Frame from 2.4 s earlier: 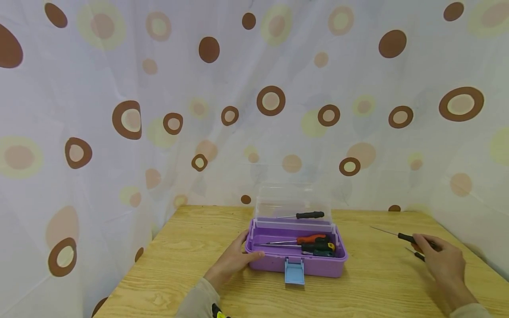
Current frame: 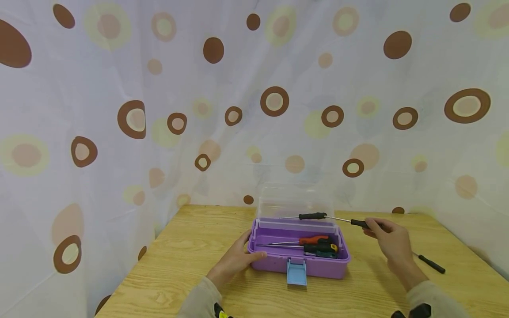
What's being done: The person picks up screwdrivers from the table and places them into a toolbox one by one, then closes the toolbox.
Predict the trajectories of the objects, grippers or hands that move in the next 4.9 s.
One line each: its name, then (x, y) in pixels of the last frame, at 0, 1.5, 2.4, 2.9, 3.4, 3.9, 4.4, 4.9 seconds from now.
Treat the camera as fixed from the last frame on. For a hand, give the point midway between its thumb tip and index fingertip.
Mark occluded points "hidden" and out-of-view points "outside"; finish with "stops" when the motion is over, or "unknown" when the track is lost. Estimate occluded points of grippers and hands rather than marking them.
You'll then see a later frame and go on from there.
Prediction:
long black-handled screwdriver: (354, 223) (320, 218) (308, 217) stops
right hand: (366, 216) (333, 209) (328, 202) (333, 204) (337, 207) (352, 210) (370, 213) (386, 214)

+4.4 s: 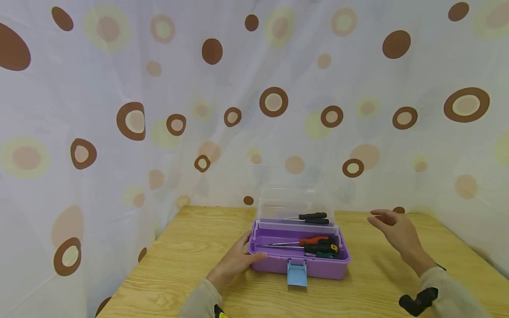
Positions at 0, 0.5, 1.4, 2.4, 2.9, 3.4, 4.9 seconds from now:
small black-handled screwdriver: (427, 261) (427, 261) (427, 261) (427, 259) (427, 259) (429, 259) (418, 240)
right hand: (370, 213) (386, 214) (416, 230) (424, 250) (423, 254) (428, 257) (419, 232)

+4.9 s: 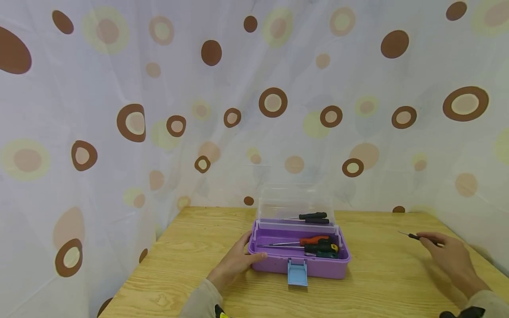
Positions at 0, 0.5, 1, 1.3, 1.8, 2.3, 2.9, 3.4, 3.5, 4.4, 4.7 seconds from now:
small black-handled screwdriver: (418, 238) (399, 229) (381, 223) (372, 221) (362, 219) (346, 218) (326, 219) (320, 218) (320, 218) hidden hidden
right hand: (419, 231) (399, 224) (381, 219) (373, 217) (363, 214) (347, 215) (330, 215) (324, 213) (324, 213) (331, 209) (340, 205)

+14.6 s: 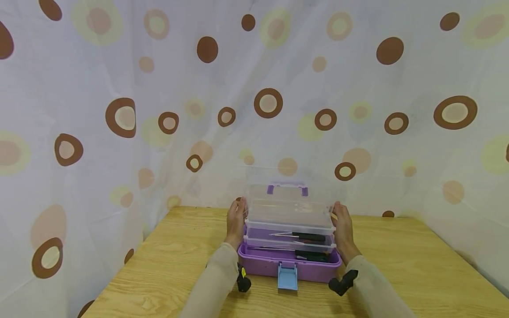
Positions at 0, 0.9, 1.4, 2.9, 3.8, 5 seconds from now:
left hand: (251, 202) (251, 203) (251, 204) (252, 207) (251, 213) (252, 222)
right hand: (336, 203) (337, 205) (338, 206) (340, 215) (336, 219) (336, 230)

